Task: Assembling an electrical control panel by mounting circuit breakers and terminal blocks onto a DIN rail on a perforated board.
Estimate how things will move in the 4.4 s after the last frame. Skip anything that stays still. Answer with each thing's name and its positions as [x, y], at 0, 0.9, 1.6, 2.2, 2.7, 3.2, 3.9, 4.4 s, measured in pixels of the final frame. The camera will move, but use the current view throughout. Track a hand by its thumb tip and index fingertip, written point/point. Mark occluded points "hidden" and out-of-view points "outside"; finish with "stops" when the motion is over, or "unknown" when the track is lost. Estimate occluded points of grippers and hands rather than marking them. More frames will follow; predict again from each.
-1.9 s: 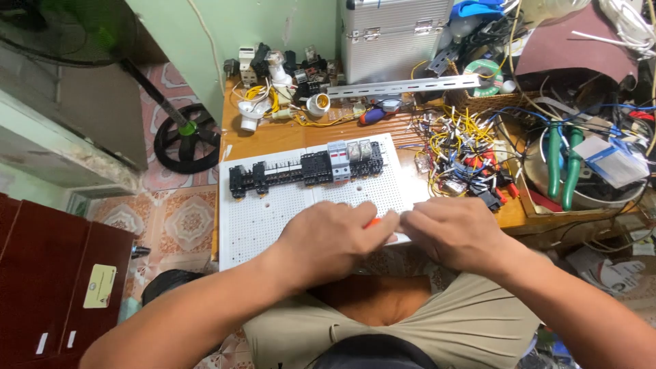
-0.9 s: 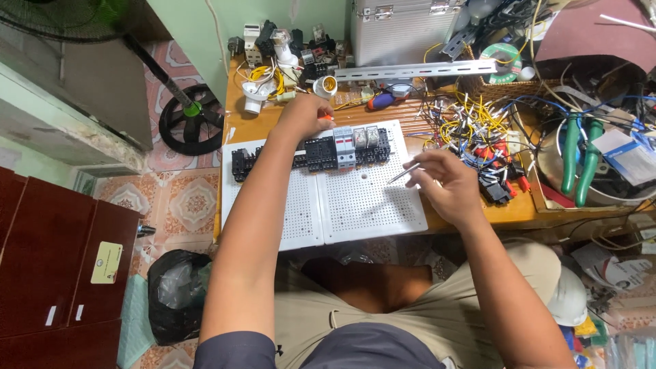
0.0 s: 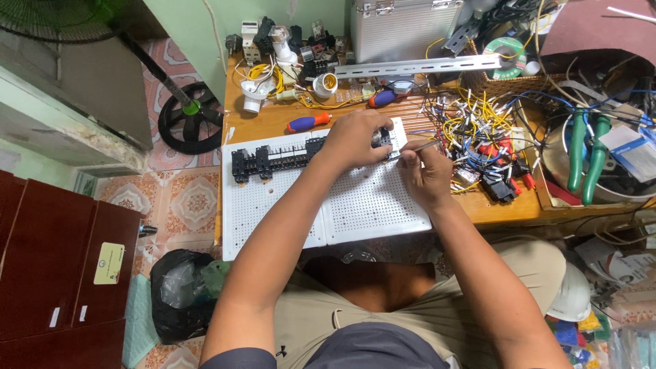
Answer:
thin metal prying tool: [412, 150] [398, 128] [422, 138] [450, 133] [436, 129] [400, 146] [384, 132] [391, 132]
black relay socket: [384, 138] [388, 143] [384, 136] [416, 105] stops
left hand: [387, 147]/[391, 130] [383, 148]/[384, 130] [388, 144]/[390, 120] [422, 110]/[425, 98] [425, 99]/[427, 79] [372, 149]/[369, 127] stops
right hand: [407, 153]/[402, 153] [389, 131]/[395, 149] [440, 117]/[421, 141] [478, 117]/[446, 131] [443, 121]/[425, 134] [386, 150]/[386, 154] [375, 140]/[378, 154] [380, 133]/[387, 146]

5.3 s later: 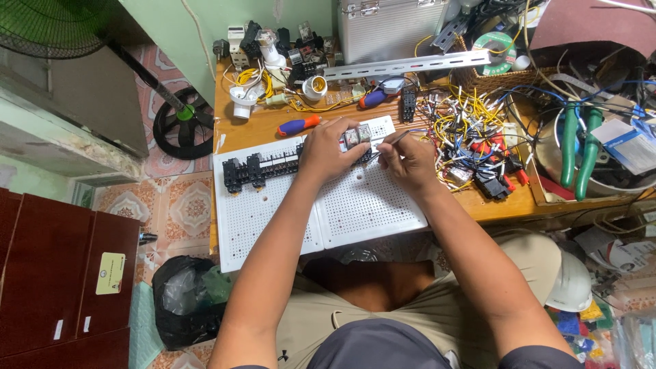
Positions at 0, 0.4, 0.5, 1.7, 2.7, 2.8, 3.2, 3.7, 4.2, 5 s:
thin metal prying tool: [391, 144] [383, 131] [380, 127] [416, 78] [372, 113] [372, 112] [422, 80] [391, 154] [373, 149] [363, 123]
black relay socket: [408, 104] [408, 104] [408, 104] [409, 95] [427, 95] stops
clear relay on black socket: [364, 137] [364, 137] [364, 137] [364, 137] [370, 135] [374, 132] [416, 107] [403, 117] stops
right hand: [382, 144]/[383, 153] [373, 130]/[379, 146] [368, 131]/[375, 147] [405, 103]/[419, 88] [365, 132]/[368, 118] [374, 129]/[373, 112] [420, 95]/[427, 83] [395, 128]/[385, 143] [371, 144]/[366, 152] [358, 122]/[361, 132]

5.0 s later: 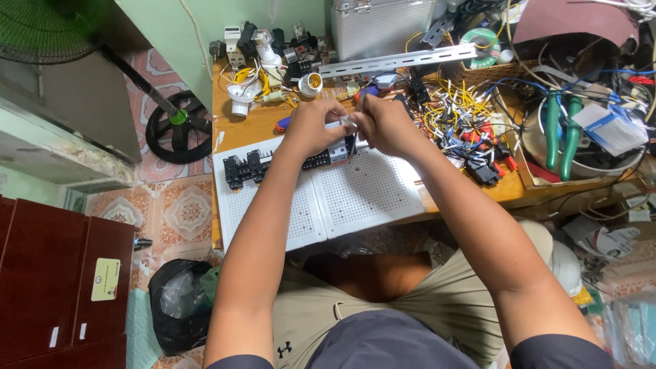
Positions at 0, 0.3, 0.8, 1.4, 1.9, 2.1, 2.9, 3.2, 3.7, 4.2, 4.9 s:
thin metal prying tool: [359, 115] [355, 124] [386, 83] [390, 96] [400, 73] [405, 75] [425, 81] [437, 78] [409, 100] [409, 95] [410, 89]
clear relay on black socket: [348, 128] [345, 124] [375, 103] [400, 106] [399, 103] [397, 98] [404, 98] [404, 98] [399, 91] [399, 94] [400, 97]
left hand: [351, 131]/[347, 117] [348, 127]/[343, 113] [376, 111]/[367, 86] [337, 146]/[327, 127] [325, 161]/[312, 135] [324, 160]/[313, 138] [323, 161]/[312, 145] stops
right hand: [354, 114]/[357, 123] [352, 103]/[355, 114] [380, 123]/[371, 75] [407, 118]/[391, 92] [406, 114]/[398, 91] [396, 110]/[392, 79] [434, 88]/[432, 74] [439, 90]/[440, 66] [406, 107]/[409, 74] [401, 109]/[405, 71] [403, 110]/[397, 68]

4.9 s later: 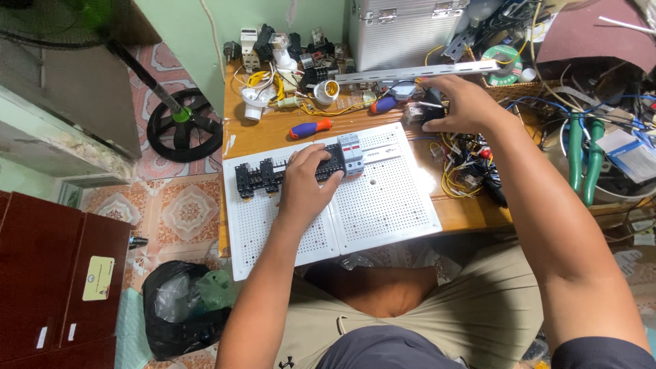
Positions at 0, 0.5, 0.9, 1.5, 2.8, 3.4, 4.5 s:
thin metal prying tool: [432, 105] [403, 139] [378, 170] [372, 167] [370, 158] [380, 157] [364, 168]
left hand: [340, 172]/[330, 158] [342, 172]/[331, 148] [355, 146]/[353, 131] [353, 162]/[350, 131] [355, 160]/[349, 131] [357, 151]/[349, 128] [358, 154]/[352, 136]
right hand: [423, 125]/[419, 82] [412, 128]/[405, 138] [390, 161]/[388, 164] [374, 165]/[371, 164] [369, 157]/[368, 160] [383, 152]/[380, 153] [366, 158]/[362, 160]

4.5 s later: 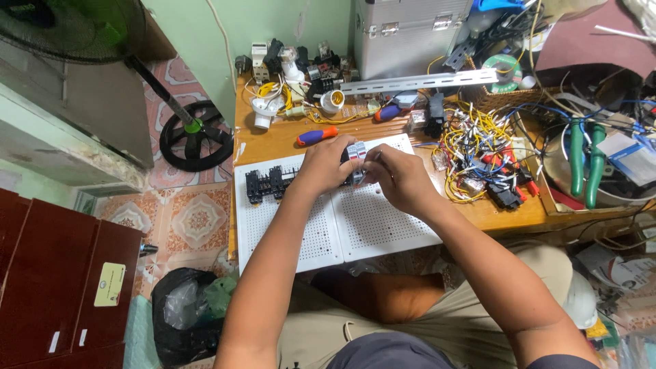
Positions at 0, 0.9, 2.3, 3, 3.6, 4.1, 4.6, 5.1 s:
thin metal prying tool: [367, 172] [467, 201] [458, 205] [459, 206] [468, 200] [357, 180] [348, 178] [342, 161]
grey two-pole circuit breaker: [357, 158] [357, 141] [280, 130] stops
black relay socket: [345, 163] [345, 163] [345, 163] [345, 163] [345, 163] [336, 172] [328, 172] [325, 175]
left hand: [362, 159]/[356, 142] [362, 138]/[348, 123] [292, 139]/[291, 110] [288, 130]/[288, 110] [342, 164]/[333, 147] [342, 183]/[338, 158] [339, 182]/[339, 159] [335, 183]/[339, 158]
right hand: [369, 163]/[365, 164] [487, 193]/[476, 198] [477, 201]/[469, 204] [476, 201]/[470, 202] [492, 195]/[482, 193] [360, 175]/[356, 174] [350, 175]/[347, 179] [339, 161]/[341, 165]

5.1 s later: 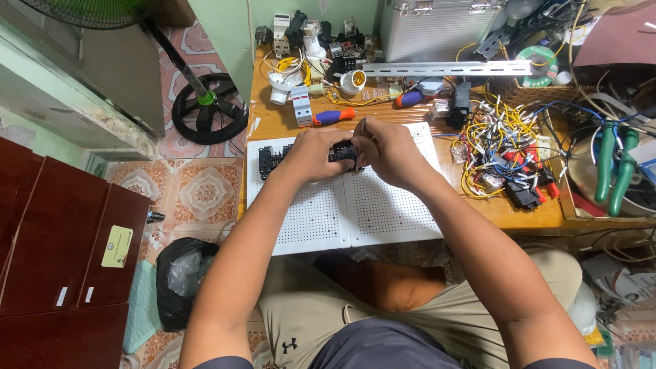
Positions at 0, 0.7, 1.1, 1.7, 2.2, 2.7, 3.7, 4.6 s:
thin metal prying tool: [361, 141] [357, 137] [450, 177] [479, 192] [477, 194] stops
black relay socket: [346, 152] [344, 150] [354, 150] [415, 121] [443, 146] [460, 99] [470, 91] [467, 95]
left hand: [351, 163]/[357, 138] [352, 160]/[354, 137] [360, 166]/[363, 130] [417, 129]/[417, 112] [455, 163]/[438, 137] [459, 125]/[471, 86] [469, 110]/[494, 80] [328, 164]/[328, 142]
right hand: [358, 141]/[359, 146] [354, 128]/[354, 136] [482, 159]/[474, 157] [500, 183]/[489, 183] [495, 185]/[485, 186] [495, 185]/[485, 186] [494, 185]/[484, 185] [524, 180]/[496, 181]

